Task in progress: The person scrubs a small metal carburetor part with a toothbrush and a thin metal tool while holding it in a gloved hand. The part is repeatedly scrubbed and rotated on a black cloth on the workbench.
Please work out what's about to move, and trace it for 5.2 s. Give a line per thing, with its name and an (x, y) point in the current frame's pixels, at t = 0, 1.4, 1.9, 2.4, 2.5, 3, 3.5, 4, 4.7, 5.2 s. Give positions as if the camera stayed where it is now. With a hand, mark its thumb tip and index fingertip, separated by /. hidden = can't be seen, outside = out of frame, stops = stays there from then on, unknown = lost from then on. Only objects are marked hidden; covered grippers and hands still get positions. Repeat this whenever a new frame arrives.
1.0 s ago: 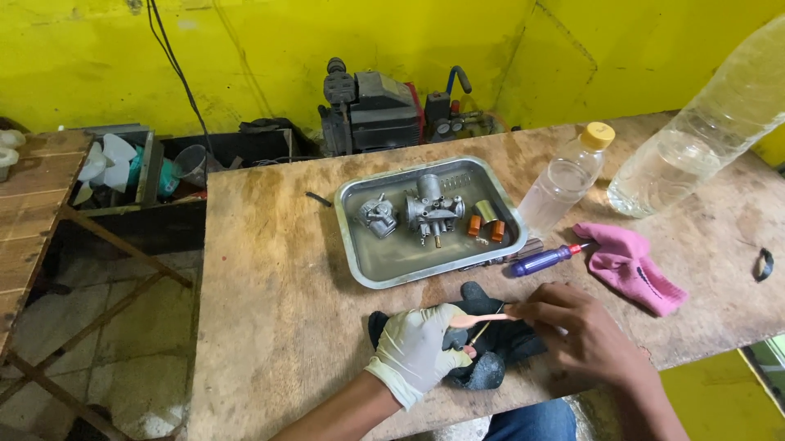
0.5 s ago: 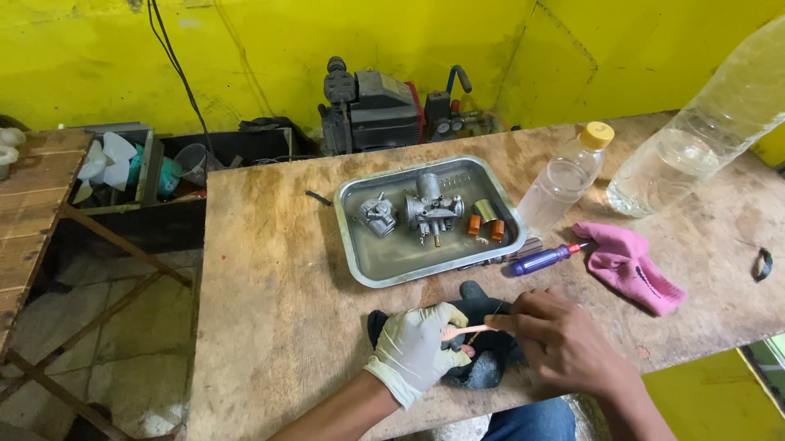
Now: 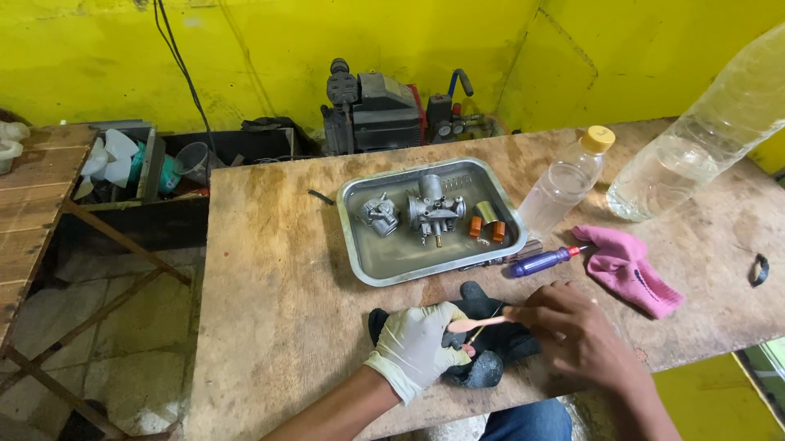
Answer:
pink toothbrush: (503, 320) (508, 336) (510, 334) (505, 331) (526, 325) (521, 343) (505, 345) (506, 334) (534, 324) (536, 324)
left hand: (473, 349)/(457, 322) (469, 353)/(461, 322) (472, 355)/(464, 324) (471, 355)/(464, 324) (471, 355)/(463, 325) (451, 357)/(478, 315) (453, 355)/(472, 322) (450, 357)/(472, 319) (450, 358)/(478, 321) (461, 364)/(468, 320)
right hand: (527, 329)/(503, 316) (534, 342)/(510, 327) (537, 347)/(507, 324) (527, 336)/(507, 322) (538, 337)/(524, 318) (542, 348)/(524, 331) (524, 349)/(511, 335) (535, 347)/(507, 325) (553, 342)/(533, 318) (496, 348)/(491, 329)

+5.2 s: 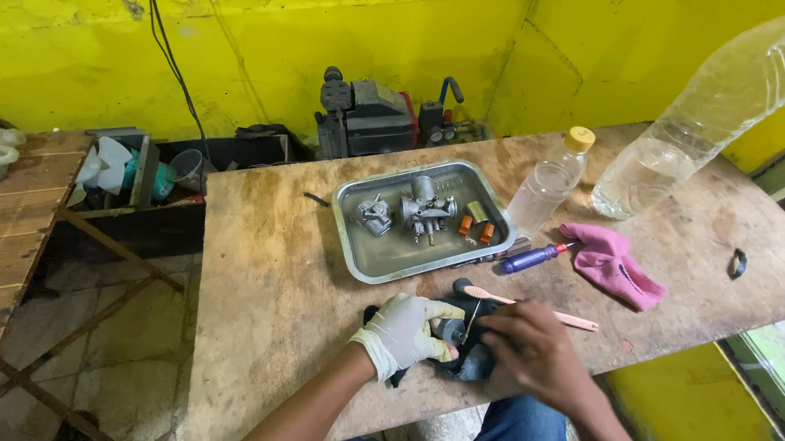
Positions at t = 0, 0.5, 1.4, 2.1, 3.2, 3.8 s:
round gray metal carburetor cap: (450, 331) (451, 324) (448, 246) (441, 244) (466, 248) (451, 320)
left hand: (454, 357)/(461, 316) (453, 368)/(463, 300) (454, 368)/(467, 314) (454, 369)/(463, 315) (456, 361)/(462, 308) (453, 344)/(446, 273)
right hand: (487, 340)/(482, 322) (467, 329)/(460, 322) (459, 244)/(451, 244) (450, 236)/(449, 247) (478, 255)/(473, 250) (463, 317)/(452, 313)

